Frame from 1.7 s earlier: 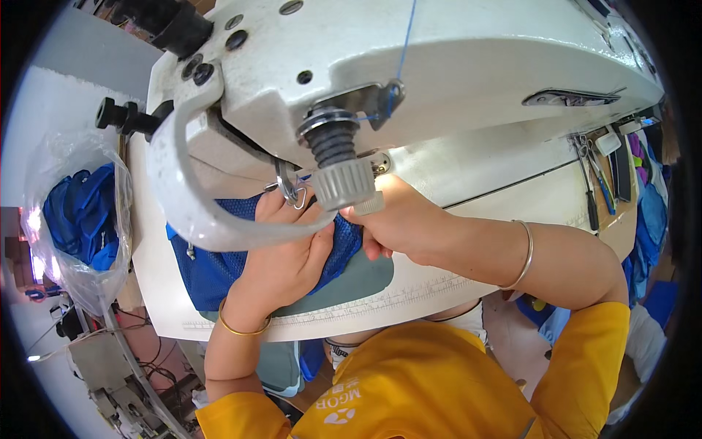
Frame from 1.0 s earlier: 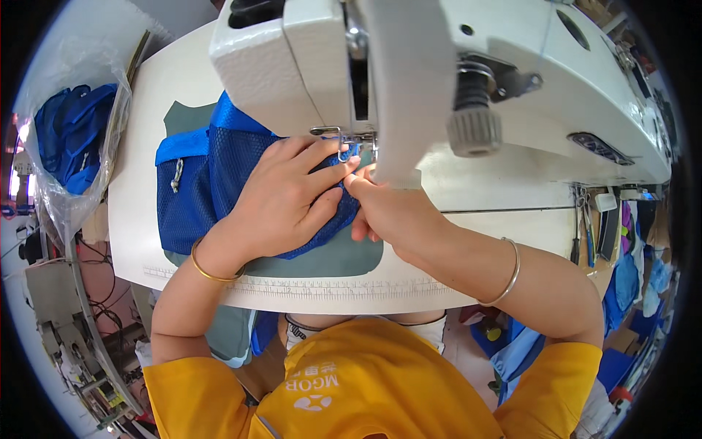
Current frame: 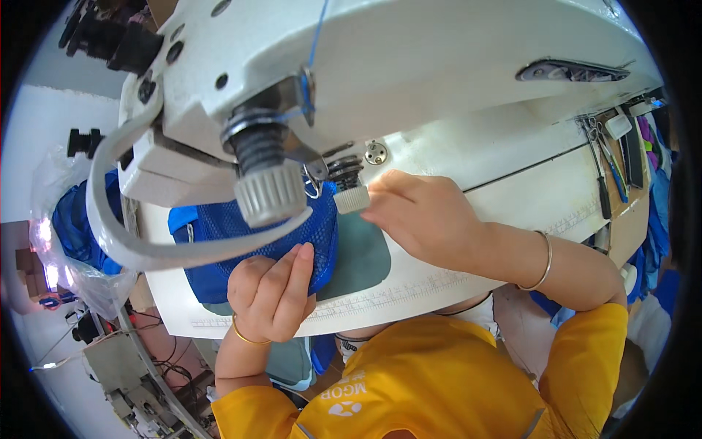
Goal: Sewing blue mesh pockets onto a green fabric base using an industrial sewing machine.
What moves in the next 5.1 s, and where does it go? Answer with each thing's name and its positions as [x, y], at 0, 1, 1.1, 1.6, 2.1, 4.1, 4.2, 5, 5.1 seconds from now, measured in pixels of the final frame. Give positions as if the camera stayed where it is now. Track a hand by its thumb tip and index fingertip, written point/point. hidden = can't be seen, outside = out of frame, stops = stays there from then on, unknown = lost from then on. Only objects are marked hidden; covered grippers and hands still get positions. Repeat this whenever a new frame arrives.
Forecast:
green fabric panel with blue mesh pockets: [274, 239] [244, 232] [250, 231] [271, 229] [286, 236] [267, 220] [266, 218] [260, 210] [256, 204]
left hand: [304, 272]/[309, 249] [313, 269]/[305, 259] [325, 268]/[307, 259] [321, 267]/[315, 254] [334, 278]/[345, 267] [364, 288]/[368, 271] [364, 288]/[367, 270] [352, 260]/[352, 249] [347, 255]/[347, 246]
right hand: [361, 222]/[370, 207] [344, 249]/[322, 244] [346, 247]/[324, 241] [342, 250]/[326, 241] [400, 289]/[391, 271] [411, 286]/[390, 255] [412, 286]/[391, 255] [406, 255]/[380, 234] [405, 249]/[381, 230]

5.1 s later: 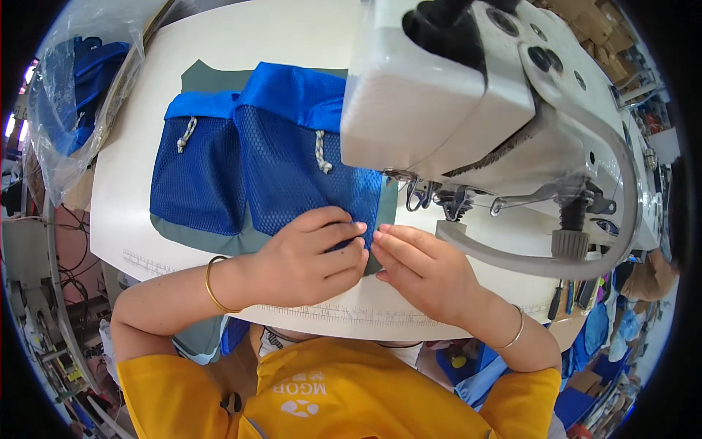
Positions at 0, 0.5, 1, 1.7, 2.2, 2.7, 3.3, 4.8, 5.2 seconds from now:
green fabric panel with blue mesh pockets: [270, 167] [270, 140] [257, 165] [345, 145] [242, 175] [235, 155] [236, 170] [270, 110] [269, 112]
left hand: [345, 263]/[355, 256] [354, 233]/[362, 224] [334, 210]/[362, 204] [319, 183]/[344, 183] [332, 208]/[356, 196] [339, 213]/[358, 199] [344, 224]/[353, 212] [357, 205]/[370, 183] [357, 204]/[370, 184]
right hand: [387, 277]/[379, 252] [388, 245]/[385, 225] [390, 233]/[387, 220] [359, 232]/[359, 224] [386, 238]/[386, 223] [385, 247]/[386, 231] [384, 250]/[388, 235] [389, 228]/[387, 191] [391, 227]/[392, 194]

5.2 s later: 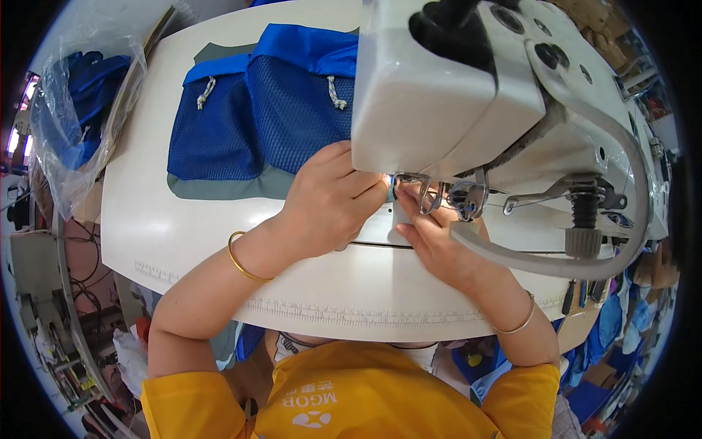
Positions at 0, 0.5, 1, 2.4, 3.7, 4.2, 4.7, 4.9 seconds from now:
green fabric panel with blue mesh pockets: [274, 119] [271, 116] [278, 114] [295, 265] [308, 279] [302, 283] [291, 284] [289, 285]
left hand: [368, 207]/[379, 186] [368, 199]/[378, 181] [299, 202]/[287, 180] [345, 178]/[350, 162] [363, 222]/[381, 200] [361, 233]/[371, 200] [362, 229]/[371, 193] [361, 230]/[372, 193]
right hand: [403, 228]/[402, 194] [401, 229]/[397, 192] [397, 233]/[405, 218] [374, 204]/[378, 212] [374, 200]/[371, 228] [385, 275]/[390, 231] [378, 275]/[389, 228] [380, 284]/[388, 241]

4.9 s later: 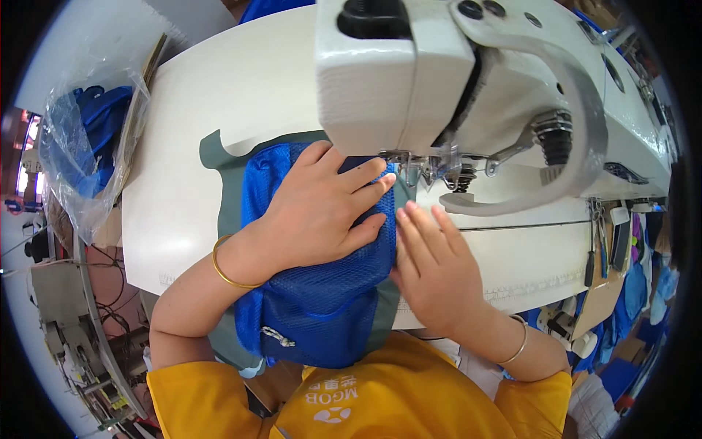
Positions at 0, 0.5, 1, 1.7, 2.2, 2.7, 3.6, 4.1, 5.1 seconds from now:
green fabric panel with blue mesh pockets: [313, 280] [332, 255] [325, 252] [338, 251] [338, 266] [346, 271] [350, 270] [345, 258] [335, 254]
left hand: [376, 220]/[383, 184] [349, 286]/[372, 273] [355, 276]/[358, 260] [340, 281]/[362, 257] [299, 252]/[350, 232] [309, 251]/[345, 240] [336, 263]/[343, 245] [347, 278]/[368, 267] [354, 269]/[362, 258]
right hand: [401, 272]/[404, 228] [397, 270]/[402, 233] [387, 254]/[390, 242] [395, 224]/[385, 255] [385, 246]/[393, 226] [371, 256]/[363, 237] [371, 255]/[377, 238] [382, 333]/[387, 305] [403, 310]/[411, 282]

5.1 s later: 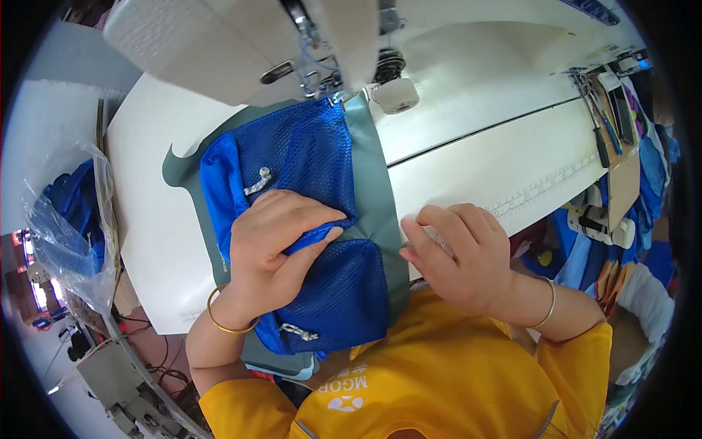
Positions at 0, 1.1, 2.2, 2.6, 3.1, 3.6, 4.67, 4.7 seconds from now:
green fabric panel with blue mesh pockets: [307, 225] [311, 226] [296, 215] [294, 219] [295, 221] [296, 220] [305, 219] [306, 221]
left hand: [335, 233]/[336, 219] [343, 255]/[359, 234] [351, 260]/[361, 234] [356, 255]/[360, 237] [355, 266]/[360, 243] [355, 265]/[363, 238] [361, 261]/[372, 234] [362, 259]/[372, 233]
right hand: [411, 259]/[406, 225] [393, 275]/[392, 247] [355, 217]/[363, 246] [381, 225]/[391, 221] [377, 195]/[377, 177] [380, 173]/[373, 145] [401, 267]/[390, 237] [401, 266]/[391, 237]

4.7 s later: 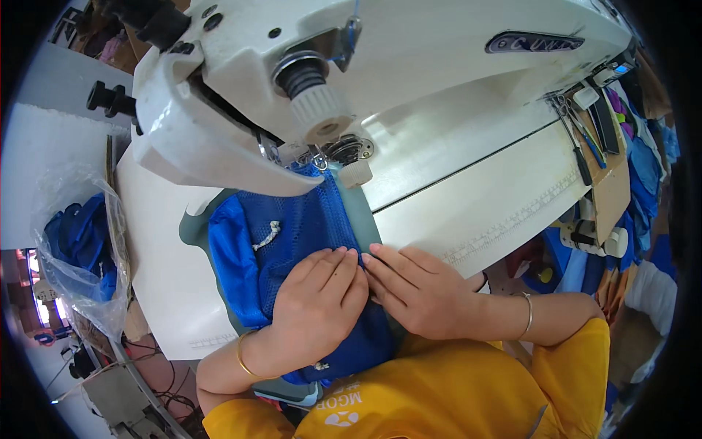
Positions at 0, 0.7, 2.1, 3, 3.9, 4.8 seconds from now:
green fabric panel with blue mesh pockets: [302, 261] [297, 256] [307, 277] [304, 266] [307, 252] [316, 267]
left hand: [351, 294]/[359, 271] [344, 294]/[350, 266] [345, 234]/[336, 190] [346, 246]/[337, 208] [332, 249]/[322, 210] [327, 239]/[336, 213]
right hand: [387, 298]/[377, 273] [350, 252]/[354, 271] [379, 271]/[365, 249] [378, 254]/[359, 229] [368, 217]/[360, 204] [383, 263]/[365, 229]

